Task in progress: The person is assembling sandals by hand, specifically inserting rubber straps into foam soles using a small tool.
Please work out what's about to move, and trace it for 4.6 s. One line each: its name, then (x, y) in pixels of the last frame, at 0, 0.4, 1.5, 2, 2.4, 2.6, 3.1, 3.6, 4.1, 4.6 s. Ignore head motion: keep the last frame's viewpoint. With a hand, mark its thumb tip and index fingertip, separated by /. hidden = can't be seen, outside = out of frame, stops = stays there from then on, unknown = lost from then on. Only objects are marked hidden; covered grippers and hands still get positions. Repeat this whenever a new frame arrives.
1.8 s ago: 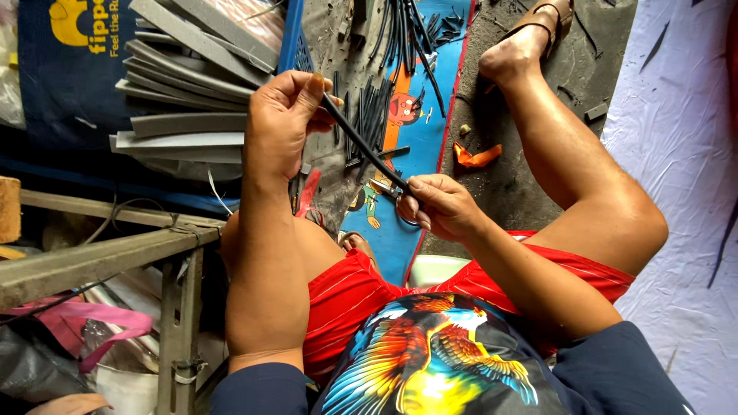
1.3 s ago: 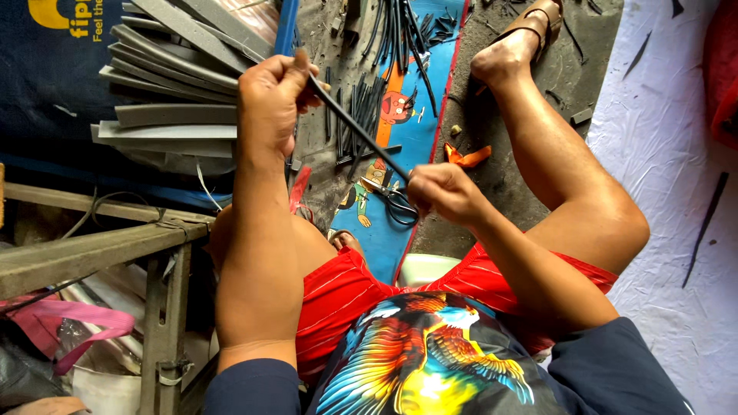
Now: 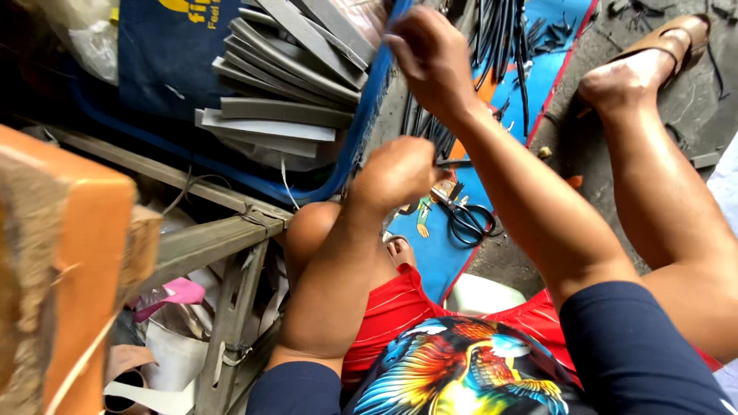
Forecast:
grey foam strip: hidden (296, 39) hidden outside (383, 46) (424, 67) (690, 150) (691, 151) (615, 190) (588, 259)
bunch of grey foam strips: (317, 37) (292, 16) outside (304, 8) (325, 4) (344, 13) stops
orange plastic wrapper: (573, 182) (573, 182) (573, 182) (573, 182) (573, 182) (573, 182) (573, 182) (573, 182) (539, 240) (555, 274)
black strap sleeve: (522, 86) (522, 86) (522, 86) (522, 86) (522, 86) (522, 86) (522, 86) (532, 114) (559, 135) (582, 167)
left hand: (453, 177)/(421, 175) (447, 169)/(434, 160) (331, 49)/(326, 57) (331, 57)/(310, 74) (407, 68)/(408, 82) (440, 90)/(436, 106) (540, 183)/(531, 185) (541, 133)/(535, 125) (563, 169)/(556, 169) (574, 222)/(566, 234)
right hand: (387, 35)/(393, 38) (338, 44)/(339, 22) (328, 25)/(316, 8) (408, 15)/(402, 10) (461, 79)/(463, 60) (470, 200)/(470, 217) (672, 156)/(646, 147) (674, 161)/(666, 159) (588, 209)/(596, 209) (554, 277)/(557, 272)

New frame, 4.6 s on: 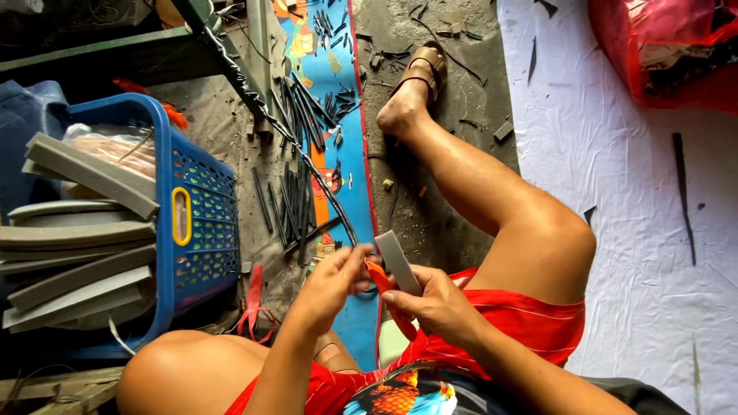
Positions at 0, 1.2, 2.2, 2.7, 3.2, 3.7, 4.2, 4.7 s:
grey foam strip: (400, 267) (423, 258) (410, 291) (418, 300) (389, 311) stops
orange plastic wrapper: (387, 294) (375, 282) (362, 269) (365, 272) (365, 259) (371, 253) stops
left hand: (364, 244)/(376, 255) (363, 266)/(365, 250) (353, 272)/(361, 244) (356, 269)/(362, 248) (350, 263)/(367, 249) (358, 269)/(365, 235) (353, 280)/(365, 248) (362, 274)/(360, 250)
right hand: (380, 299)/(385, 292) (424, 248)/(408, 253) (387, 297)/(372, 264) (405, 293)/(392, 267) (374, 284)/(369, 285) (371, 271)/(368, 274) (365, 275)/(368, 258) (366, 271)/(365, 271)

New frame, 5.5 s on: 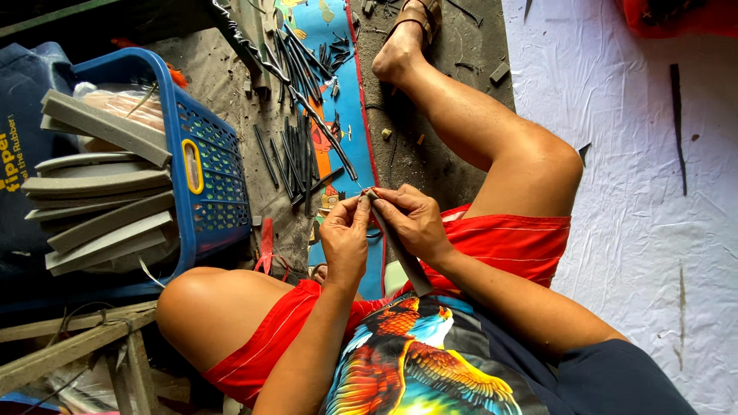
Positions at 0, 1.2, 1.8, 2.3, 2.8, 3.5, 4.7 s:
grey foam strip: (400, 246) (401, 238) (403, 239) (403, 244) (409, 258) (393, 258) (381, 272)
orange plastic wrapper: (374, 197) (372, 198) (381, 210) (392, 221) (393, 224) (388, 242) (376, 261)
black strap sleeve: (337, 146) (335, 150) (339, 146) (341, 151) (341, 152) (331, 153) (318, 166)
left hand: (368, 195)/(371, 194) (368, 198)/(379, 197) (377, 191)/(386, 198) (374, 193)/(379, 199) (372, 193)/(374, 199) (365, 203)/(367, 205) (352, 227)/(359, 227)
right hand: (373, 202)/(371, 188) (381, 213)/(370, 195) (390, 216)/(376, 196) (403, 238)/(396, 211) (424, 243)/(406, 230) (408, 284)/(402, 271) (338, 217)/(346, 215)

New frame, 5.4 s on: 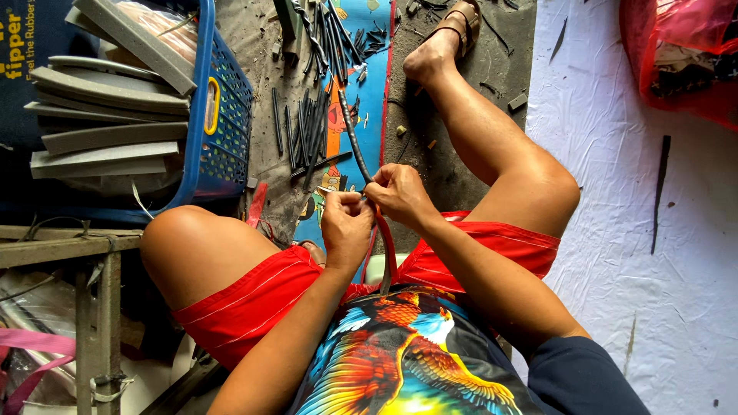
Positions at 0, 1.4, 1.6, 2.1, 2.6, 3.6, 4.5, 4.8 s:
right hand: (368, 189)/(368, 192) (362, 176)/(357, 187) (355, 183)/(360, 190) (368, 180)/(367, 199) (355, 190)/(356, 198) (380, 172)/(364, 189) (364, 182)/(359, 191) (363, 182)/(362, 196)

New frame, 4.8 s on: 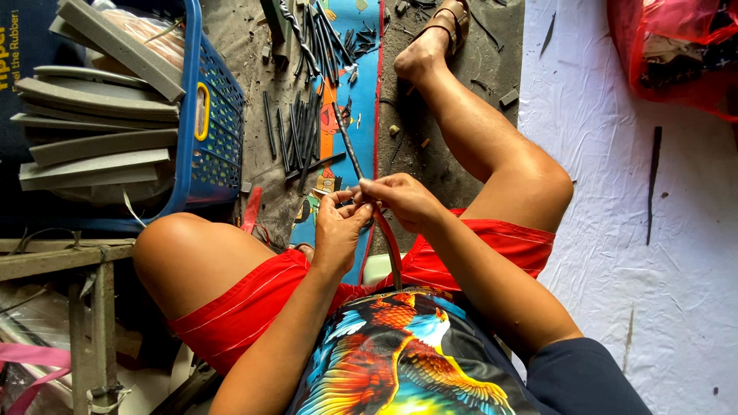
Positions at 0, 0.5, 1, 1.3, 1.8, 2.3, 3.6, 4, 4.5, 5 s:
grey foam strip: (391, 246) (390, 246) (413, 243) (424, 241) (425, 239) (425, 242) (435, 243) (435, 248) (437, 249) (419, 263)
orange plastic wrapper: (387, 233) (386, 233) (397, 209) (405, 198) (407, 204) (409, 202) (420, 218) (420, 217) (422, 225) hidden
black strap sleeve: (348, 150) (347, 148) (364, 156) (374, 146) (373, 150) (377, 147) (390, 163) (391, 166) (386, 166) (387, 184)
left hand: (371, 204)/(349, 192) (373, 204)/(351, 188) (397, 208)/(383, 188) (407, 204)/(403, 194) (408, 208)/(406, 205) (409, 199)/(417, 193) (411, 184)/(419, 183) (409, 185)/(417, 184) (412, 198)/(413, 194) (422, 232)/(426, 234)
right hand: (356, 184)/(355, 197) (357, 187)/(353, 197) (386, 228)/(387, 202) (413, 216)/(406, 203) (416, 226)/(409, 203) (421, 223)/(413, 222) (425, 222)/(415, 223) (425, 223)/(415, 228) (422, 233)/(417, 234) (436, 207)/(436, 218)

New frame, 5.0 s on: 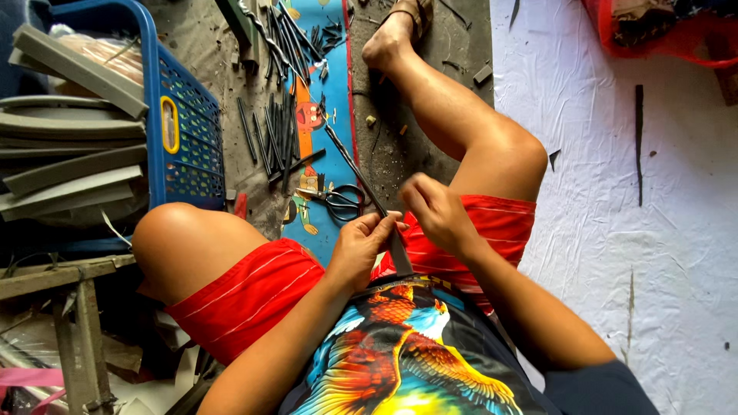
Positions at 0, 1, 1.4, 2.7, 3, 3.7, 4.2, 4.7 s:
grey foam strip: (397, 248) (428, 244) (437, 237) (434, 246) (430, 247) (416, 234) (425, 239) (454, 251)
black strap sleeve: (356, 173) (381, 172) (391, 172) (383, 175) (385, 179) (381, 184) (391, 193) (405, 195)
left hand: (396, 216)/(401, 218) (415, 211)/(423, 203) (428, 217)/(432, 216) (415, 209)/(424, 213) (428, 218)/(432, 230) (391, 174)/(396, 178) (386, 179)/(396, 179) (428, 209)/(431, 200)
right hand: (401, 188)/(405, 200) (428, 227)/(416, 241) (413, 240)/(427, 210) (421, 238)/(422, 236) (422, 209)/(422, 204) (405, 228)/(409, 245) (416, 238)/(423, 248) (442, 243)/(439, 238)

